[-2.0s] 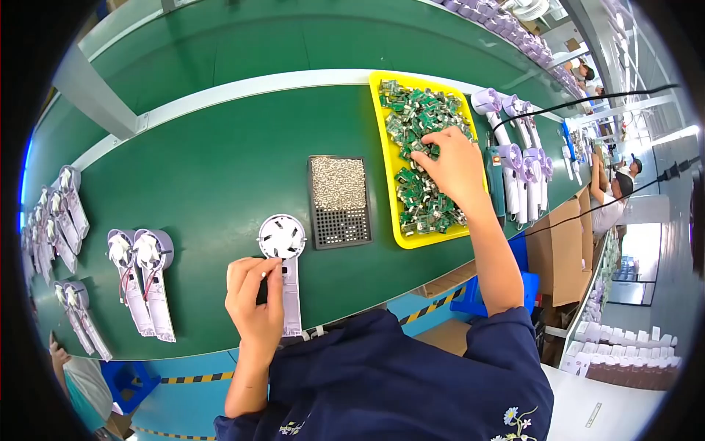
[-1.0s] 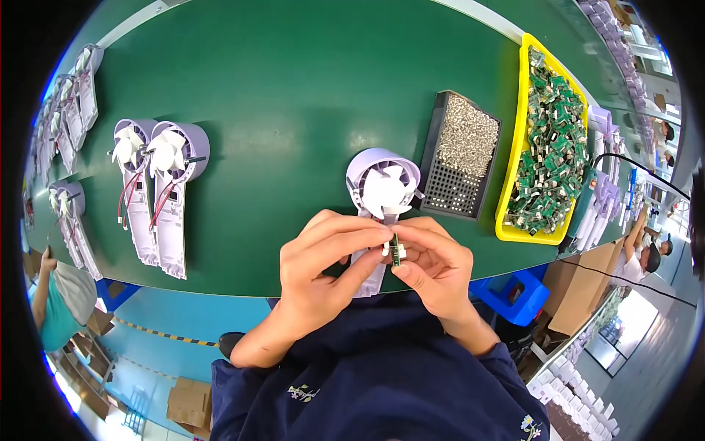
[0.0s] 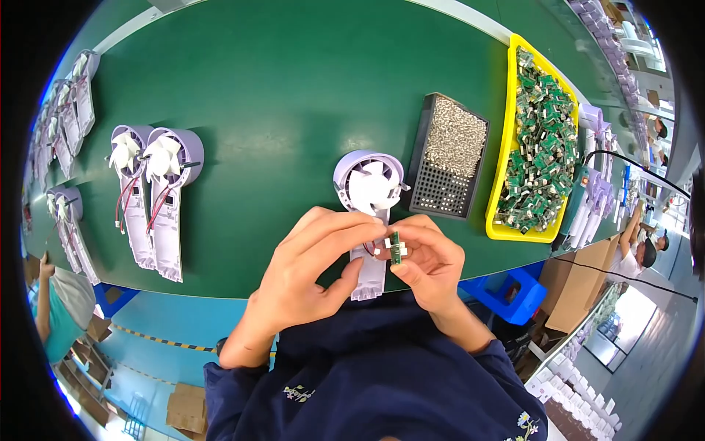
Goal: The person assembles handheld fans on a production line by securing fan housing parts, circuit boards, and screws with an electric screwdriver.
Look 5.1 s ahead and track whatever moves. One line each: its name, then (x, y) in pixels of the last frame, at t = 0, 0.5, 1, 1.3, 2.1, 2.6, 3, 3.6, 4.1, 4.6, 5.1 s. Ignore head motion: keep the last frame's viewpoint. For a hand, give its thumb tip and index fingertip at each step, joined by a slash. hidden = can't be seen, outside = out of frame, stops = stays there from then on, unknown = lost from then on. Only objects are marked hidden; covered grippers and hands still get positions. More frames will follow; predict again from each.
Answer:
lavender fan housing: (368, 213) (366, 218) (366, 216) (367, 214) (363, 214) (361, 214) (367, 214) (351, 206) (376, 191) (383, 193) (384, 192)
teal electric screwdriver: (572, 207) (572, 207) (572, 207) (572, 207) (572, 207) (572, 207) (572, 207) (571, 194) (574, 249) (555, 244) (556, 245)
small green circuit board: (395, 247) (409, 243) (368, 234) (369, 231) (362, 235) (360, 235) (365, 232) (349, 218) (377, 207) (383, 211) (387, 210)
left hand: (360, 258)/(378, 229) (342, 225)/(345, 215) (347, 219)/(343, 206) (347, 225)/(346, 211) (341, 229)/(342, 219) (339, 229)/(341, 219) (335, 244)/(350, 220) (338, 233)/(340, 207) (366, 222)/(368, 193) (370, 227)/(373, 198) (372, 225)/(375, 197)
right hand: (391, 269)/(393, 227) (400, 263)/(405, 223) (377, 251)/(374, 219) (373, 258)/(387, 216) (362, 238)/(372, 219) (360, 237)/(372, 220) (359, 236)/(369, 223) (563, 203)/(571, 200) (603, 297)/(601, 218) (569, 336)/(577, 220) (564, 337)/(567, 216)

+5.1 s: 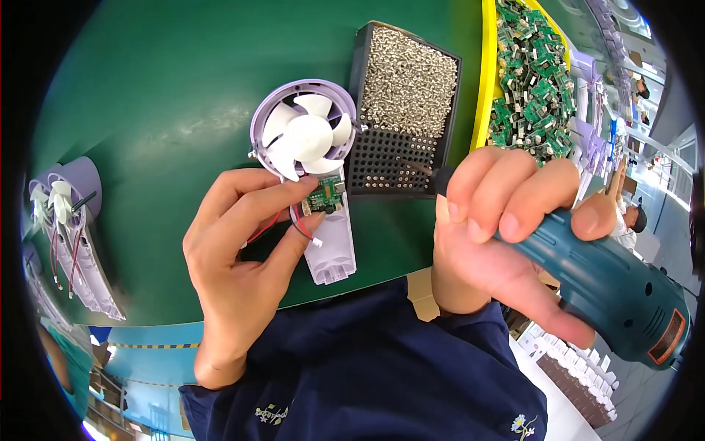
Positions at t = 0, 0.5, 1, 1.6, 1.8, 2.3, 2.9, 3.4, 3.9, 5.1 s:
lavender fan housing: (315, 173) (324, 171) (324, 170) (326, 166) (322, 168) (320, 168) (320, 170) (319, 172) (297, 143) outside
teal electric screwdriver: (578, 262) (582, 321) (523, 364) (539, 371) (576, 330) (581, 315) (555, 370) (500, 404) (619, 312) (590, 102)
small green circuit board: (323, 196) (330, 194) (330, 194) (332, 192) (329, 191) (327, 189) (327, 191) (323, 194) (302, 157) outside
left hand: (307, 217)/(302, 183) (315, 212)/(314, 178) (317, 211)/(318, 178) (319, 215)/(323, 181) (322, 216)/(327, 182) (330, 229)/(333, 213) (313, 217)/(314, 186) (304, 211)/(309, 188) (277, 170)/(282, 142) outside
right hand: (569, 368)/(604, 223) (559, 416)/(628, 312) outside/(558, 362) outside/(582, 379) (589, 427)/(635, 312) (606, 398)/(640, 298) outside/(604, 338) outside/(537, 362) (599, 349)/(619, 269) (551, 128)/(561, 115)

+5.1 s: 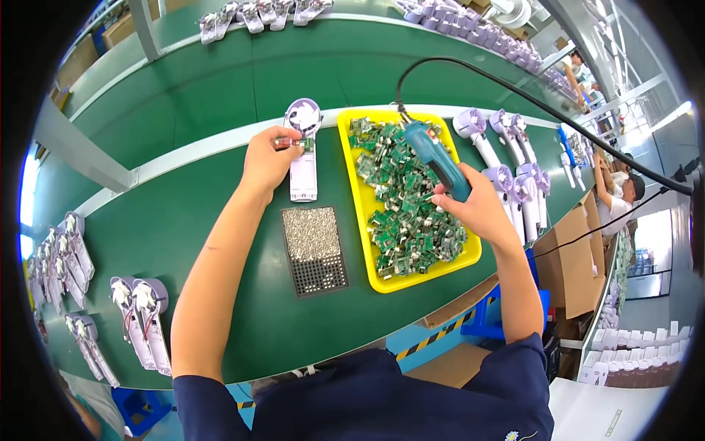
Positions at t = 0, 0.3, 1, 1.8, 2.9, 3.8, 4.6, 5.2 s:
lavender fan housing: (152, 320) (152, 320) (152, 320) (152, 320) (152, 320) (156, 318) (266, 310) (266, 311)
teal electric screwdriver: (438, 162) (452, 153) (396, 159) (402, 225) (347, 286) (330, 274) (315, 283) (304, 281)
small green circuit board: hidden hidden hidden (335, 272) (292, 321) (302, 317) (285, 321) (275, 320)
left hand: (299, 148)/(299, 137) (312, 152)/(307, 134) (349, 211)/(353, 199) (330, 293)/(330, 251) (297, 330)/(288, 303) (156, 321)/(151, 319) (257, 316)/(251, 312) (258, 317)/(250, 309)
right hand: (437, 199)/(444, 182) (442, 189)/(449, 180) (407, 187)/(419, 165) (349, 273)/(368, 246) (308, 340)/(319, 303) (308, 314)/(307, 302) (293, 325)/(297, 316) (284, 319)/(292, 313)

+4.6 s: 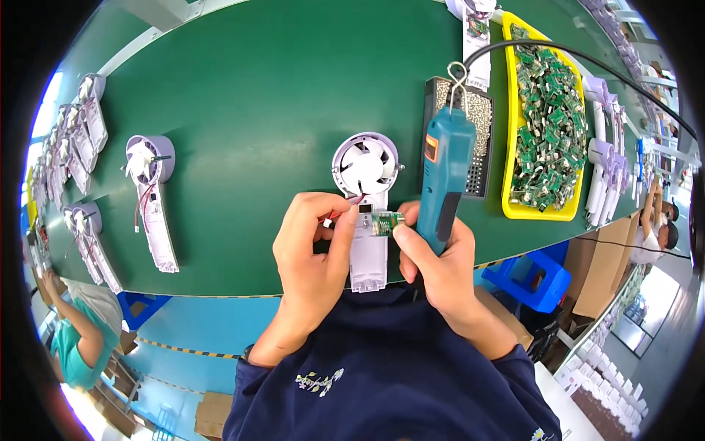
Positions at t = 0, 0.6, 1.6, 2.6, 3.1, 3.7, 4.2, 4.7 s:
lavender fan housing: (367, 204) (365, 203) (363, 196) (365, 195) (393, 174) (393, 169) (382, 172) (399, 171)
teal electric screwdriver: (443, 185) (427, 178) (412, 172) (405, 164) (592, 238) (566, 231) (553, 233) (586, 260)
small green circuit board: (386, 224) (374, 220) (365, 216) (364, 211) (393, 191) (394, 190) (386, 193) (403, 189)
left hand: (348, 209)/(343, 204) (350, 211)/(345, 199) (344, 214)/(345, 201) (358, 229)/(355, 201) (384, 209)/(381, 179) (386, 210)/(381, 178) (379, 211)/(375, 180) (395, 206)/(391, 178)
right hand: (398, 231)/(403, 220) (386, 221)/(395, 215) (373, 219)/(386, 206) (372, 211)/(380, 200) (606, 320)/(595, 210) (579, 317)/(557, 196) (571, 325)/(550, 195) (586, 348)/(577, 222)

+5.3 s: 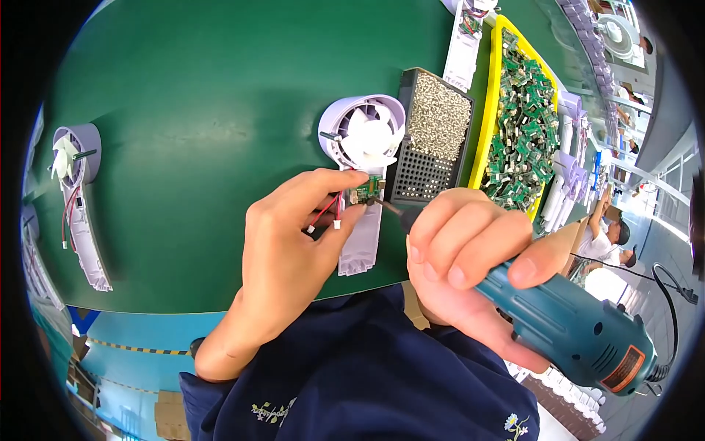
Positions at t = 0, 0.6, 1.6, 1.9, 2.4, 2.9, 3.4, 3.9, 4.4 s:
lavender fan housing: (362, 175) (347, 172) (394, 2) (392, 0) outside outside (395, 4) (441, 12) (441, 12)
teal electric screwdriver: (540, 306) (587, 295) (574, 226) (558, 150) (533, 122) (580, 167) (559, 187) (530, 229) (484, 246)
small green circuit board: (365, 191) (346, 183) (396, 2) outside outside outside (396, 3) (443, 8) (443, 8)
small green circuit board: hidden hidden hidden hidden hidden (546, 172) (512, 214) (461, 272) (417, 288)
left hand: (350, 207)/(354, 176) (335, 195)/(340, 167) (376, 2)/outside (383, 0)/outside outside outside (388, 7)/outside (442, 282)/(467, 251) (400, 301)/(404, 281)
right hand: (526, 388)/(540, 274) (572, 338)/(565, 269) (561, 243)/(544, 224) (542, 170)/(549, 163) (523, 148)/(540, 144) (553, 182)/(553, 178) (526, 223)/(524, 204) (454, 265)/(479, 228) (398, 305)/(416, 254)

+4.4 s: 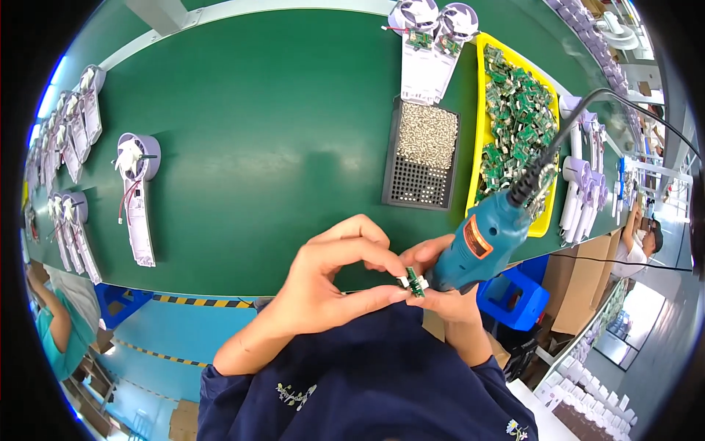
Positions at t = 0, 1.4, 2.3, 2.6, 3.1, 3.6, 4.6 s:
lavender fan housing: (137, 192) (133, 192) (318, 226) (318, 222) (320, 235) (320, 224) (315, 225)
teal electric screwdriver: (479, 245) (444, 226) (407, 212) (391, 219) (327, 216) (361, 193) (340, 194)
small green circuit board: (414, 282) (383, 264) (367, 249) (356, 259) (339, 247) (322, 235) (317, 237)
left hand: (397, 292)/(398, 271) (150, 220)/(117, 199) (306, 258)/(312, 222) (308, 242)/(318, 225) (298, 223)/(292, 213) (303, 230)/(298, 219) (302, 233)/(300, 224)
right hand: (401, 301)/(415, 252) (372, 290)/(381, 241) (364, 269)/(368, 234) (355, 278)/(360, 239) (335, 257)/(342, 216) (332, 240)/(352, 220) (321, 239)/(342, 222)

